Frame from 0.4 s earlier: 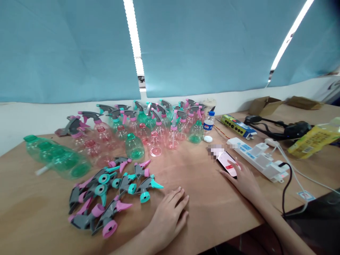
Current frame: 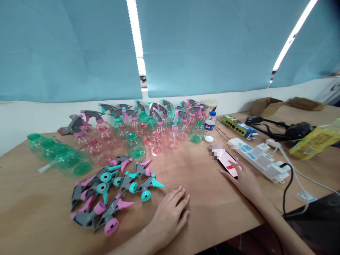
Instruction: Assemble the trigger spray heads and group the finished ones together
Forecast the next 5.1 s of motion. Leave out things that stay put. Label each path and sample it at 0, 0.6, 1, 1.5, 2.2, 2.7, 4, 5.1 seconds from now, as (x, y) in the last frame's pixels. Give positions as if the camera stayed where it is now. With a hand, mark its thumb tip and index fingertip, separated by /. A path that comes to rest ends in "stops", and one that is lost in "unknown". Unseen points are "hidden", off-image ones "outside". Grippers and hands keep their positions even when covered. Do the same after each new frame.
teal and grey trigger spray head: (148, 185) (148, 185) (148, 185) (148, 185) (148, 185) (148, 185) (162, 188) (161, 194)
small white ring gasket: hidden hidden hidden hidden hidden hidden (160, 193) (160, 203)
left hand: (184, 212)/(191, 198) (184, 212)/(190, 198) (184, 211)/(191, 198) (184, 212)/(190, 198) (184, 213)/(190, 198) (181, 213)/(186, 209) (155, 192)/(160, 187) (160, 200)/(161, 196)
right hand: (223, 172)/(229, 161) (223, 172)/(229, 161) (223, 172)/(229, 161) (223, 172)/(229, 162) (223, 172)/(229, 161) (224, 172)/(232, 160) (165, 188)/(166, 187) (159, 216)/(158, 201)

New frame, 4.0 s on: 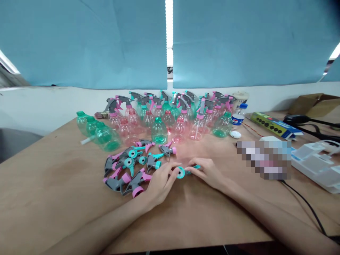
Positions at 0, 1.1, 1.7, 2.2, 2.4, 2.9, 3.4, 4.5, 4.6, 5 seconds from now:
small white ring gasket: (181, 173) (181, 182) (184, 174) (181, 174) (181, 174) (182, 176) (183, 175) (182, 174) (183, 174) (184, 176)
left hand: (178, 170)/(181, 168) (180, 181)/(181, 178) (185, 180)/(186, 172) (183, 178)/(182, 173) (182, 178)/(181, 173) (182, 179)/(183, 174) (183, 181)/(185, 173) (181, 178)/(185, 168) (181, 178)/(187, 167) (181, 180)/(189, 169)
right hand: (187, 169)/(187, 170) (181, 193)/(180, 179) (185, 181)/(186, 173) (181, 189)/(182, 173) (180, 194)/(181, 173) (182, 188)/(183, 177) (182, 185)/(182, 177) (183, 185)/(181, 172) (183, 184)/(181, 174) (184, 184)/(183, 176)

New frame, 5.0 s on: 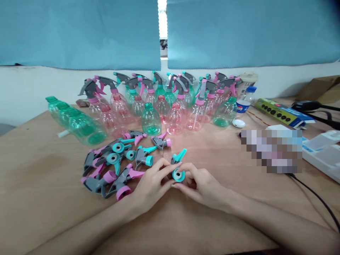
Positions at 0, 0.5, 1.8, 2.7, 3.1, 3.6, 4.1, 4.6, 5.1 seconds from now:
small white ring gasket: (178, 175) hidden hidden hidden hidden hidden hidden hidden (186, 161)
left hand: (175, 178)/(184, 166) (176, 181)/(182, 177) (178, 178)/(182, 166) (174, 177)/(183, 170) (176, 180)/(184, 171) (177, 180)/(185, 169) (178, 182)/(186, 170) (176, 180)/(185, 170) (173, 174)/(179, 165)
right hand: (178, 184)/(177, 175) (175, 186)/(178, 180) (180, 181)/(178, 177) (176, 186)/(178, 180) (175, 187)/(180, 187) (177, 184)/(180, 183) (188, 181)/(182, 184) (185, 176)/(182, 180) (191, 162)/(187, 164)

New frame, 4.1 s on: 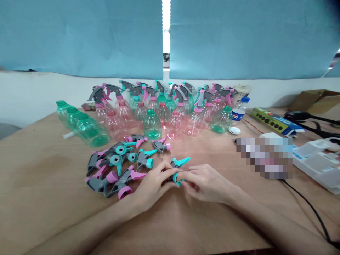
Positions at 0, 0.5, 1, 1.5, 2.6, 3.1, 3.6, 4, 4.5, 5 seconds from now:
small white ring gasket: hidden hidden (185, 164) (185, 161) (181, 176) (180, 177) stops
left hand: (177, 184)/(185, 173) (175, 182)/(183, 172) (172, 176)/(179, 168) (173, 176)/(179, 165) (175, 181)/(183, 171) (175, 183)/(184, 172) (176, 183)/(184, 170) (175, 180)/(183, 168) (175, 181)/(182, 173) (177, 182)/(181, 178)
right hand: (187, 182)/(181, 185) (183, 177)/(180, 182) (190, 165)/(185, 166) (188, 161)/(186, 166) (181, 175)/(178, 179) (184, 177)/(172, 176) (187, 179)/(182, 176) (186, 180)/(183, 177) (187, 181)/(181, 176) (183, 180)/(181, 177)

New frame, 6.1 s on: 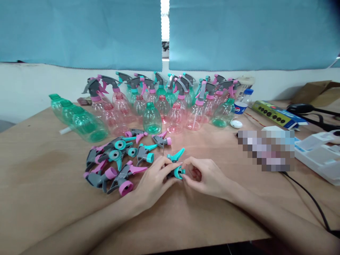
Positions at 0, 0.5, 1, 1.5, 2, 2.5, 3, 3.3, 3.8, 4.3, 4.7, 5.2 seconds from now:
teal and grey trigger spray head: (177, 165) (177, 164) (181, 163) (183, 161) (196, 144) (190, 141) stops
pink and grey trigger spray head: (161, 141) (161, 141) (161, 141) (161, 141) (161, 141) (161, 141) (161, 141) (162, 142) (179, 144) (175, 170) (173, 167) (167, 163)
small white ring gasket: (180, 172) (180, 170) (181, 168) (184, 166) (196, 145) (190, 145) hidden hidden hidden (191, 145) stops
small white ring gasket: hidden hidden hidden hidden hidden hidden hidden hidden hidden (176, 170) (174, 167) (171, 164)
left hand: (177, 177)/(183, 167) (177, 175)/(185, 164) (178, 172)/(179, 161) (173, 170)/(179, 162) (169, 166)/(175, 165) (169, 166)/(175, 166) (174, 174)/(180, 174) (173, 175)/(180, 174) (171, 172)/(175, 170) (180, 177)/(178, 163) (178, 173)/(177, 162) (171, 166)/(172, 160)
right hand: (186, 176)/(183, 172) (184, 172)/(183, 175) (179, 182)/(182, 160) (180, 174)/(182, 164) (191, 150)/(194, 142) (194, 147)/(192, 144) (176, 144)/(169, 137) (169, 144)/(163, 141) (183, 132)/(184, 132) (172, 178)/(181, 168) (174, 174)/(173, 167) (173, 174)/(171, 165)

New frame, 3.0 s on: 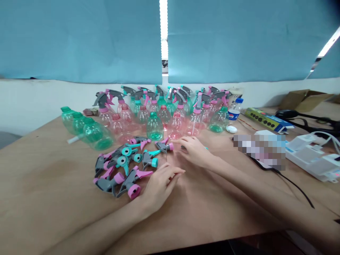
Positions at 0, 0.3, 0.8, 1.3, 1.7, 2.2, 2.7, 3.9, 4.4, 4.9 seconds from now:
pink and grey trigger spray head: (164, 147) (165, 147) (182, 147) (180, 171) (178, 168) (173, 165) (174, 167) stops
small white ring gasket: hidden hidden hidden (180, 171) (179, 169) (176, 166) (177, 168) (185, 170) (188, 155) (189, 156)
left hand: (179, 175)/(184, 175) (178, 176)/(184, 176) (176, 174)/(179, 172) (185, 178)/(182, 166) (183, 174)/(181, 164) (175, 169)/(176, 163) (178, 171)/(179, 164) (182, 173)/(183, 166) (180, 171)/(180, 165) (180, 172)/(179, 164)
right hand: (179, 149)/(172, 142) (172, 149)/(166, 146) (185, 137)/(186, 137) (178, 178)/(185, 169) (180, 175)/(178, 169) (179, 175)/(176, 167) (179, 173)/(178, 168) (179, 177)/(187, 179) (188, 157)/(190, 157) (194, 155)/(188, 154)

